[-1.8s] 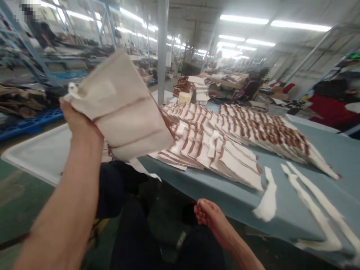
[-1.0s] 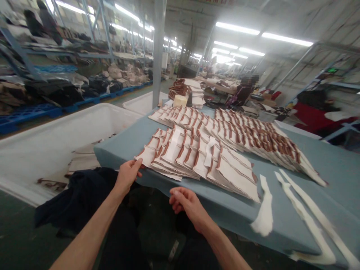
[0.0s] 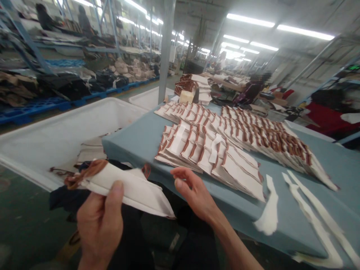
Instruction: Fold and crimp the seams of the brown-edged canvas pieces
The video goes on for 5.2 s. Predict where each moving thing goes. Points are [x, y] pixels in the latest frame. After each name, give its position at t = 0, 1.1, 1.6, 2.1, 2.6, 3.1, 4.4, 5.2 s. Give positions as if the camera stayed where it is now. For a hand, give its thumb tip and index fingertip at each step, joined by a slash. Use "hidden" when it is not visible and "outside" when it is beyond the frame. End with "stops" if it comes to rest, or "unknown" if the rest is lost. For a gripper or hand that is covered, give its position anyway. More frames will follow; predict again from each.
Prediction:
brown-edged canvas piece: [128, 189] [191, 244] [181, 241] outside outside outside [176, 264] [174, 259]
left hand: [116, 182]/[121, 185] [182, 233]/[180, 232] [186, 244]/[188, 253] [178, 258]/outside [177, 263]/outside [176, 264]/outside [176, 249]/[177, 263] [177, 249]/[174, 269]
right hand: [172, 179]/[171, 174] [204, 248]/[194, 249] [193, 250]/[186, 246] [179, 269]/[186, 258] outside/[184, 268] outside/[184, 269] [180, 245]/[182, 252] [180, 253]/[179, 246]

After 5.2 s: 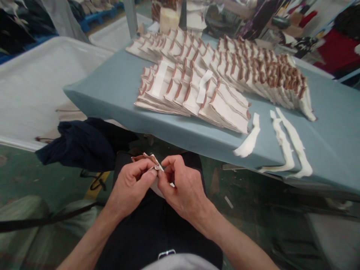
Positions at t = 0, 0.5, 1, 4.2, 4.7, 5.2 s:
brown-edged canvas piece: [155, 176] [151, 176] [150, 172] [156, 165] [172, 183] [173, 182]
white fabric strip: [203, 86] [203, 86] [203, 86] [194, 146] [182, 163] [181, 159]
left hand: [156, 169]/[156, 182] [155, 170]/[152, 181] [145, 162]/[139, 183] [152, 151]/[154, 162] [168, 161]/[167, 178] [164, 157]/[166, 172]
right hand: [160, 172]/[160, 169] [153, 176]/[160, 183] [148, 183]/[158, 190] [193, 106]/[192, 122] [192, 163]/[186, 165] [184, 155]/[186, 161]

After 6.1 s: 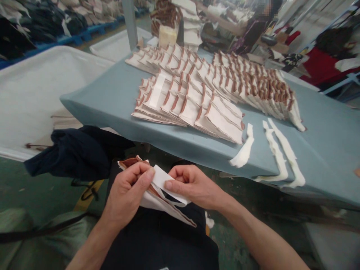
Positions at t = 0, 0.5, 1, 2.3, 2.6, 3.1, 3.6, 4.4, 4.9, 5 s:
brown-edged canvas piece: [155, 199] [137, 188] [138, 187] [138, 190] [158, 200] [165, 196] [166, 196] [147, 193] [135, 203] [134, 203]
white fabric strip: [168, 185] [156, 179] [152, 173] [170, 164] [184, 189] [188, 187] [176, 181] [176, 182] [158, 212] [156, 213]
left hand: [154, 170]/[151, 183] [123, 160]/[120, 159] [118, 160]/[116, 160] [117, 163]/[114, 154] [189, 194]/[190, 182] [193, 191]/[182, 198] [177, 179]/[173, 190] [129, 173]/[133, 196] [138, 214]/[133, 226] [134, 214]/[131, 228]
right hand: [160, 188]/[169, 188] [188, 197]/[193, 196] [188, 191]/[192, 185] [191, 179]/[201, 182] [193, 190]/[200, 193] [194, 188]/[199, 189] [185, 153]/[188, 159] [172, 169]/[172, 178] [146, 199]/[154, 208] [145, 201]/[152, 209]

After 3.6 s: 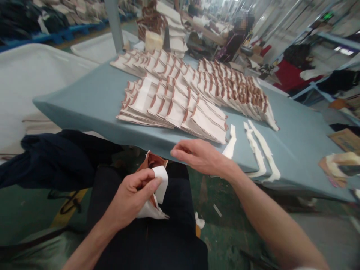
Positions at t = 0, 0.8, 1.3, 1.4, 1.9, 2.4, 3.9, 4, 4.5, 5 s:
brown-edged canvas piece: [151, 199] [131, 198] [120, 209] [118, 209] [132, 191] [136, 196] [138, 202] [135, 199] [135, 204] [126, 211]
white fabric strip: [161, 182] [161, 184] [145, 217] [143, 218] [153, 195] [152, 196] [151, 218] [150, 220] [146, 219] [138, 235]
left hand: [162, 180]/[159, 192] [110, 178]/[117, 201] [123, 221]/[118, 235] [119, 222]/[115, 237] [127, 175]/[134, 188] [136, 175]/[135, 197] [133, 190]/[139, 206] [133, 189]/[139, 206] [132, 187]/[126, 202] [119, 197]/[118, 216]
right hand: [170, 154]/[174, 160] [156, 170]/[158, 180] [131, 204]/[141, 213] [130, 206]/[139, 215] [142, 186]/[144, 191] [135, 183]/[146, 184] [130, 204]/[147, 193] [129, 206]/[147, 193] [135, 185]/[147, 196] [109, 225]/[115, 184]

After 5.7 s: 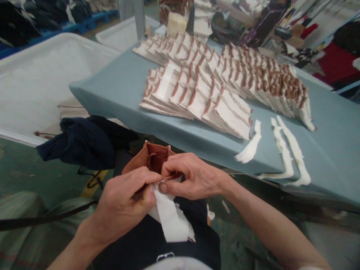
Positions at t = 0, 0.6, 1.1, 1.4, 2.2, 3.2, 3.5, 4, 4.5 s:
brown-edged canvas piece: [157, 191] [167, 196] [167, 196] [166, 197] [170, 213] [199, 200] [178, 189] [175, 192] [171, 194]
white fabric strip: [172, 218] [166, 224] [179, 230] [175, 235] [185, 247] [171, 215] [148, 210] [147, 211] [142, 216]
left hand: [148, 182]/[162, 184] [154, 188]/[164, 186] [163, 190]/[155, 206] [165, 195]/[150, 204] [170, 212]/[154, 236] [182, 166]/[187, 174] [175, 167]/[176, 179] [172, 166]/[165, 182] [178, 172]/[168, 183]
right hand: [158, 190]/[170, 187] [160, 186]/[171, 187] [180, 198]/[178, 200] [176, 196]/[176, 202] [169, 225]/[180, 214] [194, 171]/[207, 176] [186, 171]/[189, 174] [177, 185]/[184, 172] [173, 176]/[187, 174]

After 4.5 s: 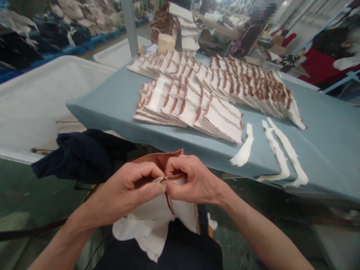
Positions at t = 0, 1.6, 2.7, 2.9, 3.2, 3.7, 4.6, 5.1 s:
brown-edged canvas piece: [160, 204] [161, 206] [160, 209] [161, 208] [161, 218] [156, 219] [162, 210] [188, 215]
white fabric strip: [130, 228] [132, 232] [127, 233] [128, 234] [143, 241] [131, 254] hidden hidden
right hand: [163, 185]/[177, 183] [164, 185]/[166, 187] [162, 199]/[168, 206] [166, 201]/[169, 205] [163, 210]/[172, 212] [159, 200]/[165, 208] [168, 199]/[186, 180] [159, 213]/[192, 186]

